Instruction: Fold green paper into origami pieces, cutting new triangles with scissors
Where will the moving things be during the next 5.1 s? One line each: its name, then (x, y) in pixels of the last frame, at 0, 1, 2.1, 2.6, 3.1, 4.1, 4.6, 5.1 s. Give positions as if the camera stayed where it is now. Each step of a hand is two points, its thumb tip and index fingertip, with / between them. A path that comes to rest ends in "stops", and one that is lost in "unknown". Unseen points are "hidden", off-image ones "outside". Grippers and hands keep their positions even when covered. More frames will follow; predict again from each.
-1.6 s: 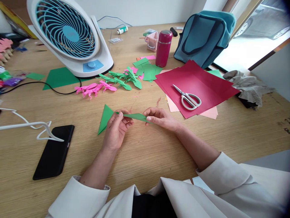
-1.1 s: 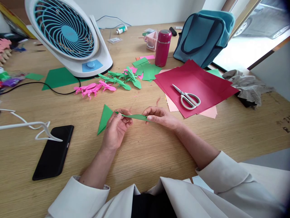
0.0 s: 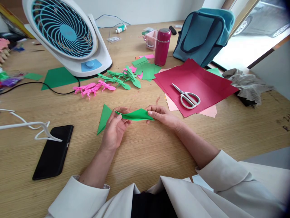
green folded paper triangle: (137, 115) (140, 124) (140, 125) (137, 125) (139, 125) (143, 129) (142, 126) (145, 128)
left hand: (123, 114)/(125, 110) (139, 129)/(141, 123) (135, 123)/(138, 122) (136, 125)/(137, 125) (137, 127)/(140, 125) (141, 128)/(141, 130) (139, 126)/(139, 128) (141, 128)/(143, 129)
right hand: (147, 113)/(146, 116) (145, 119)/(143, 118) (145, 120)/(145, 118) (142, 122)/(142, 122) (145, 116)/(145, 117) (151, 125)/(154, 128) (152, 122)/(149, 123) (155, 126)/(153, 129)

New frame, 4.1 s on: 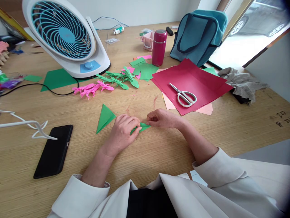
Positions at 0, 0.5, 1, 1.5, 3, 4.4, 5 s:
left hand: (139, 127)/(139, 128) (137, 124)/(137, 127) (139, 127)/(141, 128) (140, 127)/(141, 128) (139, 127)/(139, 129) (138, 126)/(138, 129) (134, 123)/(134, 126)
right hand: (149, 124)/(152, 126) (150, 121)/(147, 121) (152, 124)/(151, 127) (153, 125)/(154, 128) (153, 124)/(150, 127) (152, 126)/(146, 125) (145, 121)/(144, 120)

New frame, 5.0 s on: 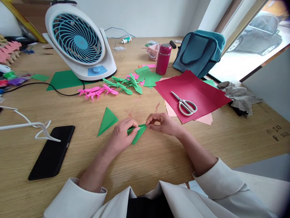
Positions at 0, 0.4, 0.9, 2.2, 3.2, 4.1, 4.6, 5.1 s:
green folded paper triangle: (140, 131) (140, 131) (138, 133) (137, 133) (137, 133) (134, 129) (135, 130) (138, 129)
left hand: (137, 127)/(137, 131) (137, 128)/(138, 130) (138, 128)/(139, 129) (139, 128)/(144, 125) (139, 128)/(142, 125) (138, 128)/(143, 126) (137, 127)/(140, 128) (137, 128)/(143, 127)
right hand: (148, 127)/(147, 126) (144, 125)/(144, 123) (141, 127)/(142, 124) (141, 126)/(143, 126) (141, 126)/(143, 127) (141, 128)/(143, 127) (140, 130)/(140, 129) (141, 129)/(141, 130)

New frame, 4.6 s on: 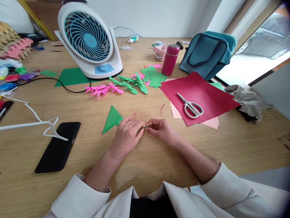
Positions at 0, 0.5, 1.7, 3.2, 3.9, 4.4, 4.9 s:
right hand: (145, 130)/(144, 130) (145, 129)/(146, 130) (145, 128)/(145, 129) (146, 129)/(146, 130) (147, 128)/(146, 130) (150, 124)/(150, 126) (150, 121)/(152, 122)

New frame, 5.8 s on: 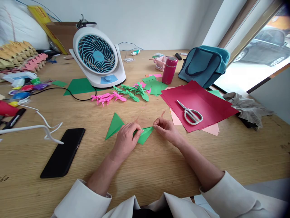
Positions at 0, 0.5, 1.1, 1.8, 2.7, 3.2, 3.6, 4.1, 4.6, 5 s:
green folded paper triangle: (145, 134) (145, 136) (145, 134) (146, 138) (145, 140) (145, 140) (143, 138) stops
left hand: (142, 130)/(140, 133) (144, 131)/(141, 134) (141, 130)/(139, 134) (141, 132)/(138, 136) (142, 135)/(140, 132) (142, 134)/(140, 132) (147, 142)/(151, 137) (154, 158)/(151, 140) (155, 161)/(152, 139) (155, 162)/(153, 138)
right hand: (152, 126)/(155, 128) (152, 128)/(153, 131) (154, 127)/(156, 130) (156, 131)/(158, 134) (157, 132)/(158, 134) (156, 132)/(153, 134) (156, 138)/(151, 140) (158, 142)/(151, 136) stops

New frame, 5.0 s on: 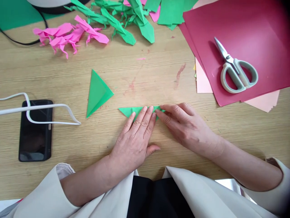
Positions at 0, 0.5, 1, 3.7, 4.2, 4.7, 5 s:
green folded paper triangle: (140, 112) (139, 112) (141, 112) (143, 110) (148, 110) (147, 105) (148, 105)
left hand: (159, 144)/(159, 115) (160, 145)/(159, 116) (159, 144)/(157, 114) (172, 129)/(160, 104) (172, 139)/(166, 110) (165, 141)/(168, 118) (160, 138)/(165, 121)

